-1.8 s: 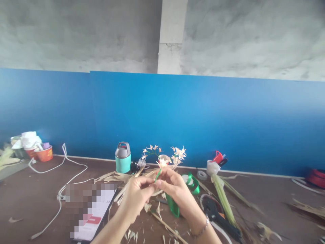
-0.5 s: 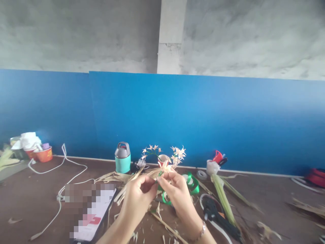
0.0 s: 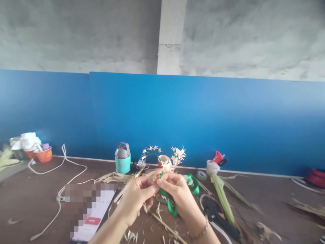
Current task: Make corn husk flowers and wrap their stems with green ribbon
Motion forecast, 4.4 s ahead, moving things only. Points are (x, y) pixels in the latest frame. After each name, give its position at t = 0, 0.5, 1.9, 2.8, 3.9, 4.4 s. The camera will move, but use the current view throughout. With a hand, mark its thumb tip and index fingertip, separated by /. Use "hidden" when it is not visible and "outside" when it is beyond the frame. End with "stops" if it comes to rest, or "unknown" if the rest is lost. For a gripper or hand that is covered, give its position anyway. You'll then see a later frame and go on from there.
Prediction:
corn husk flower sprig with green stem: (165, 170) (165, 169) (164, 167) (152, 162) (154, 164) (162, 168)
green satin ribbon: (170, 202) (165, 196) (165, 199) (164, 200) (164, 196) (165, 197)
left hand: (160, 183)/(155, 192) (155, 185)/(156, 191) (160, 184)/(159, 192) (151, 174)/(150, 186) (154, 177)/(153, 183) (161, 183)/(157, 188)
right hand: (158, 180)/(161, 189) (155, 176)/(158, 185) (158, 177)/(162, 185) (155, 186)/(160, 189) (155, 180)/(155, 186) (159, 175)/(161, 182)

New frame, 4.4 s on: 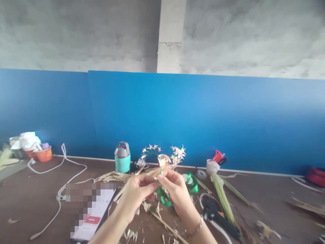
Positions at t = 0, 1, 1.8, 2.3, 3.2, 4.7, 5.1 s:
corn husk flower sprig with green stem: (161, 167) (151, 166) (154, 165) (162, 169) (164, 173) (162, 168) (162, 168)
green satin ribbon: (164, 197) (160, 185) (157, 185) (163, 194) (165, 197) stops
small corn husk flower: (158, 209) hidden hidden (165, 168) (166, 171) (161, 168) (163, 168)
left hand: (160, 182)/(156, 187) (149, 175)/(147, 179) (152, 176)/(150, 179) (155, 181)/(155, 184) (156, 185)/(157, 189) (157, 180)/(158, 186) (154, 181)/(156, 186)
right hand: (158, 175)/(161, 181) (157, 214)/(151, 211) (167, 195)/(156, 200) (170, 183)/(163, 179) (169, 181)/(165, 179) (159, 178)/(161, 188) (158, 178)/(161, 188)

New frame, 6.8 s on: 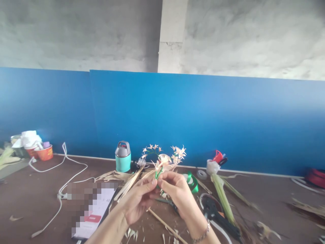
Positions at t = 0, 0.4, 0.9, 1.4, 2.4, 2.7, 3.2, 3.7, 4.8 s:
corn husk flower sprig with green stem: (161, 167) (163, 166) (160, 164) (162, 167) (167, 170) (166, 168) (167, 170) (162, 165) (163, 169)
green satin ribbon: (162, 192) (160, 191) (158, 191) (163, 195) (166, 196) (166, 197) (168, 198) (168, 201) (162, 196)
left hand: (159, 181)/(160, 181) (160, 180)/(157, 186) (156, 176)/(156, 178) (159, 182)/(160, 179) (160, 185)/(159, 193) (160, 182)/(155, 191) (159, 187)/(156, 194) (156, 179)/(151, 187) (157, 183)/(153, 188)
right hand: (157, 181)/(158, 183) (159, 177)/(160, 184) (155, 179)/(154, 178) (158, 182)/(158, 184) (158, 178)/(165, 187) (158, 179)/(159, 184) (157, 179)/(160, 187) (157, 174)/(158, 182) (158, 178)/(161, 187)

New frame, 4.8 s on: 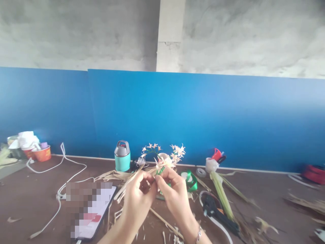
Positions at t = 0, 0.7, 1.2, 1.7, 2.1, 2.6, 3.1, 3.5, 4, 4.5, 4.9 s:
corn husk flower sprig with green stem: (163, 167) (159, 163) (159, 163) (160, 162) (168, 176) (166, 169) (161, 161) (163, 164) (163, 164) (164, 170) (168, 174)
green satin ribbon: (162, 193) (167, 195) (168, 197) (165, 189) (166, 206) (168, 198) (164, 192) (166, 195) (165, 191) (160, 191) (165, 195)
small corn husk flower: hidden (153, 161) (155, 163) (154, 162) hidden hidden hidden hidden hidden (168, 177) (171, 182)
left hand: (157, 181)/(153, 186) (157, 177)/(151, 182) (155, 177)/(150, 183) (157, 179)/(150, 184) (160, 194)/(153, 191) (161, 185)/(157, 186) (157, 178)/(155, 184) (160, 182)/(153, 187) (160, 178)/(155, 184) (158, 181)/(154, 186) (161, 183)/(154, 188)
right hand: (157, 176)/(161, 184) (156, 176)/(158, 183) (155, 178)/(159, 186) (161, 179)/(157, 174) (164, 189)/(159, 187) (159, 180)/(161, 184) (157, 176)/(158, 179) (160, 178)/(157, 176) (161, 173)/(164, 177) (164, 172)/(162, 172) (164, 172)/(167, 179)

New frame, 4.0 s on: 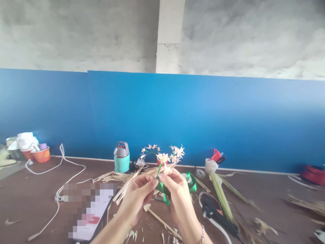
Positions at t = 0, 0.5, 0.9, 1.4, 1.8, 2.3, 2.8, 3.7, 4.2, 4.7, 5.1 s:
corn husk flower sprig with green stem: (162, 165) (163, 171) (166, 175) (167, 180) (168, 180) (168, 178) (165, 176) (164, 173) (159, 170) stops
green satin ribbon: (164, 192) (159, 192) (163, 197) (165, 202) (165, 202) (164, 201) (166, 197) (166, 194) (163, 193) (167, 192) (161, 187)
small corn husk flower: hidden (167, 178) (170, 183) (172, 191) (172, 191) (169, 186) (165, 186) (162, 179) (151, 168) (150, 168) (145, 167)
left hand: (159, 179)/(153, 185) (157, 182)/(152, 187) (159, 184)/(153, 190) (162, 188)/(155, 193) (162, 189)/(154, 194) (160, 187)/(154, 192) (156, 185)/(157, 188) (155, 184)/(158, 185) (159, 183)/(156, 192) (161, 184)/(159, 187) (157, 181)/(155, 184)
right hand: (159, 174)/(163, 178) (163, 174)/(161, 173) (162, 173)/(166, 181) (165, 176)/(170, 180) (164, 175)/(171, 179) (163, 177)/(166, 178) (162, 174)/(164, 176) (159, 173)/(162, 181) stops

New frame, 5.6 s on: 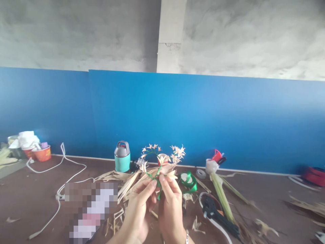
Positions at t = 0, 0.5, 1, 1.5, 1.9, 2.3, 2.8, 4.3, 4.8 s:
corn husk flower sprig with green stem: (157, 169) (152, 164) (151, 164) (162, 171) (162, 173) (162, 172) (157, 168) (161, 169) (160, 170)
green satin ribbon: (159, 189) (161, 191) (157, 182) (164, 190) (167, 200) (166, 198) (164, 193) (164, 195) (161, 195)
small corn husk flower: (143, 167) (139, 164) (139, 164) (150, 173) (154, 174) (153, 174) (145, 168) (152, 168) (151, 167)
left hand: (157, 180)/(156, 189) (152, 173)/(152, 175) (152, 172)/(148, 179) (164, 181)/(158, 189) (164, 183)/(158, 192) (163, 182)/(157, 191) (158, 177)/(154, 186) (161, 180)/(155, 188) (154, 180)/(153, 190)
right hand: (160, 177)/(159, 180) (157, 173)/(155, 178) (157, 173)/(154, 171) (161, 171)/(162, 173) (161, 174)/(164, 175) (161, 174)/(162, 172) (160, 171)/(161, 177) (155, 177)/(156, 180) (154, 176)/(155, 177)

